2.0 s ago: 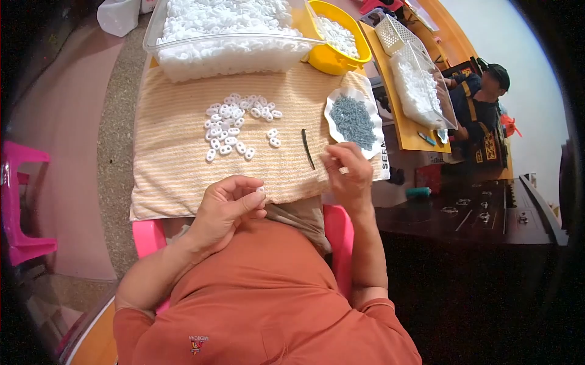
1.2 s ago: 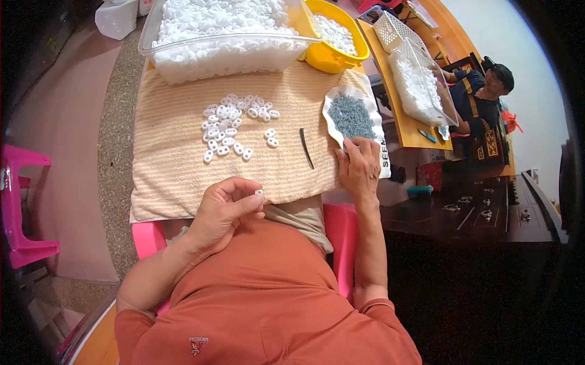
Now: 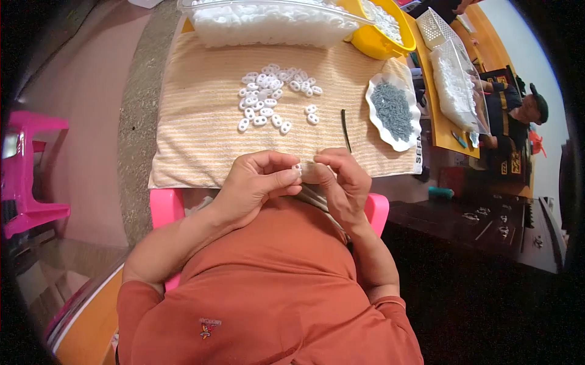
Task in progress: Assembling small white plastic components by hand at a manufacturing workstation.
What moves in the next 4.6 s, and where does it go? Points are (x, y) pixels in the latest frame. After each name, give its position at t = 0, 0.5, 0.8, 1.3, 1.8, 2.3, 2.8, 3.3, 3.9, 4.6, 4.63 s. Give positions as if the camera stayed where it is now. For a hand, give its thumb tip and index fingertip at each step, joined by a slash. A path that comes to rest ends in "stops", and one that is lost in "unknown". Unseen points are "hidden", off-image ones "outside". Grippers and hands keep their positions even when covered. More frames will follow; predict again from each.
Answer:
tiny grey metal spring: (312, 162) (301, 166) stops
right hand: (320, 167)/(320, 162) (309, 170)/(304, 170) (307, 171)/(303, 169) (308, 170)/(303, 169) (309, 170)/(304, 169) (306, 171)/(301, 169) (305, 173)/(300, 173) (307, 173)/(303, 171) (321, 126)/(322, 119) (314, 131)/(311, 121) (315, 132)/(310, 121)

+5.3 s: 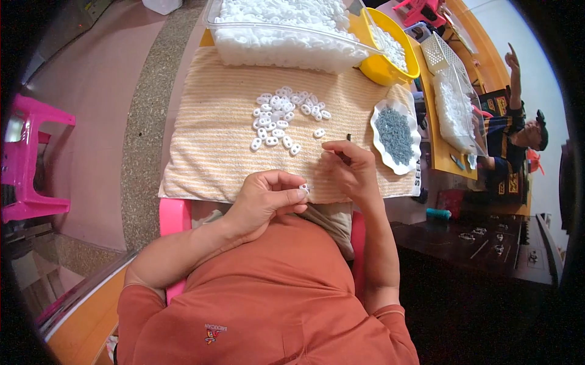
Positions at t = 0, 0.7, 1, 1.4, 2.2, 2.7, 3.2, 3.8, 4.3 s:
white oval two-hole housing: (326, 153) (319, 176) (319, 183) (318, 184) (317, 185) (311, 188) stops
right hand: (327, 157)/(325, 148) (321, 181)/(318, 166) (322, 188)/(317, 173) (322, 190)/(317, 175) (321, 191)/(315, 177) (316, 195)/(310, 179) unknown

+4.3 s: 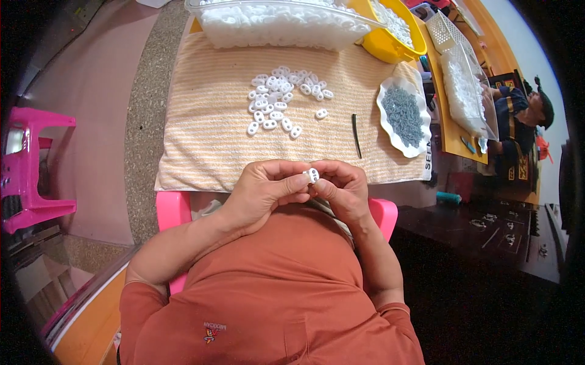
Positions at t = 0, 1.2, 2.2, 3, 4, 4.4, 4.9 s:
white oval two-hole housing: (314, 174) (311, 182) (409, 103) hidden hidden hidden hidden
right hand: (318, 182)/(311, 168) (309, 192)/(304, 173) (408, 110)/(409, 100) (461, 59)/(475, 51) (316, 127)/(315, 118) (291, 126)/(294, 118) (277, 122)/(274, 109)

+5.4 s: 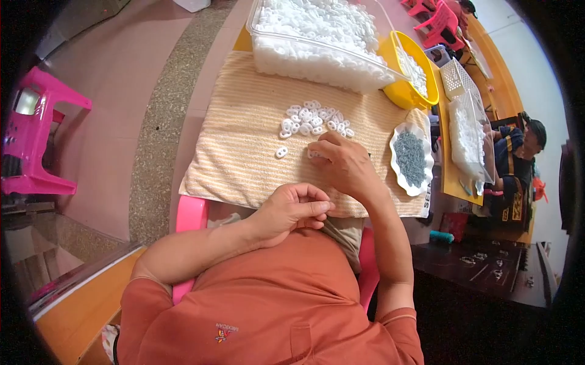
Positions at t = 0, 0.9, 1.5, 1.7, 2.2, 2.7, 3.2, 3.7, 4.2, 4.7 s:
small white plastic plunger insert: hidden hidden hidden hidden hidden hidden (332, 160) (321, 190) (324, 197) (323, 201)
left hand: (325, 204)/(326, 202) (324, 203)/(326, 202) (323, 204)/(325, 200) (323, 204)/(325, 200) (323, 204)/(326, 201) (323, 205)/(325, 201) (320, 194)/(323, 188) (313, 190)/(317, 187) (317, 196)/(323, 196) (319, 204)/(323, 197)
right hand: (319, 161)/(315, 150) (333, 155)/(331, 141) (339, 153)/(338, 145) (341, 154)/(341, 145) (342, 158)/(342, 147) (333, 159)/(334, 152) (336, 162)/(337, 162) (328, 195)/(325, 194) (329, 202)/(326, 203) (335, 207)/(333, 201)

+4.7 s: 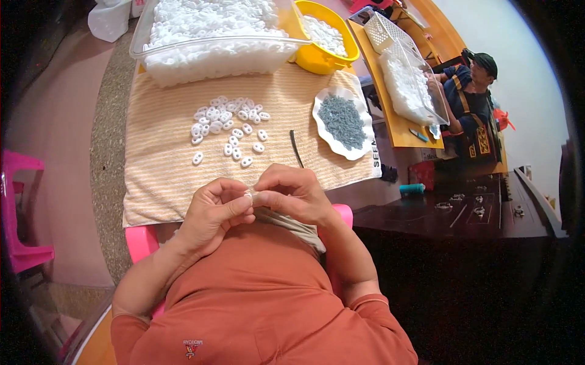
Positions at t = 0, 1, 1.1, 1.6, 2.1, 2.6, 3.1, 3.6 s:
tiny grey metal spring: hidden hidden hidden hidden hidden (350, 152) (317, 165) (261, 193)
right hand: (264, 196)/(261, 191) (346, 161)/(352, 149) (346, 160)/(351, 149) (345, 159)/(350, 153) (348, 158)/(350, 156) (351, 156)/(353, 155) (322, 167)/(318, 169) (267, 194)/(264, 197)

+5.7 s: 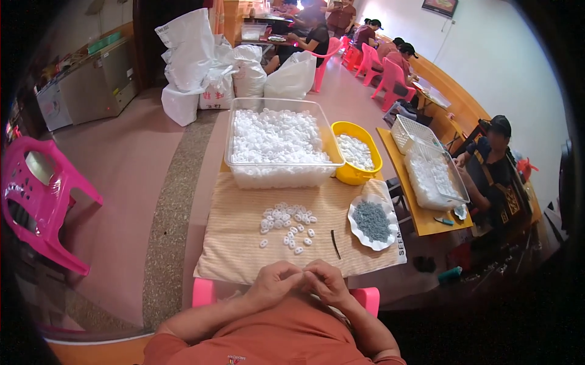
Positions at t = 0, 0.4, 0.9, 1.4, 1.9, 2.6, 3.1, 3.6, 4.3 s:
right hand: (307, 274)/(306, 274) (308, 276)/(309, 272) (321, 260)/(322, 259) (327, 256)/(327, 251) (308, 279)/(307, 275) stops

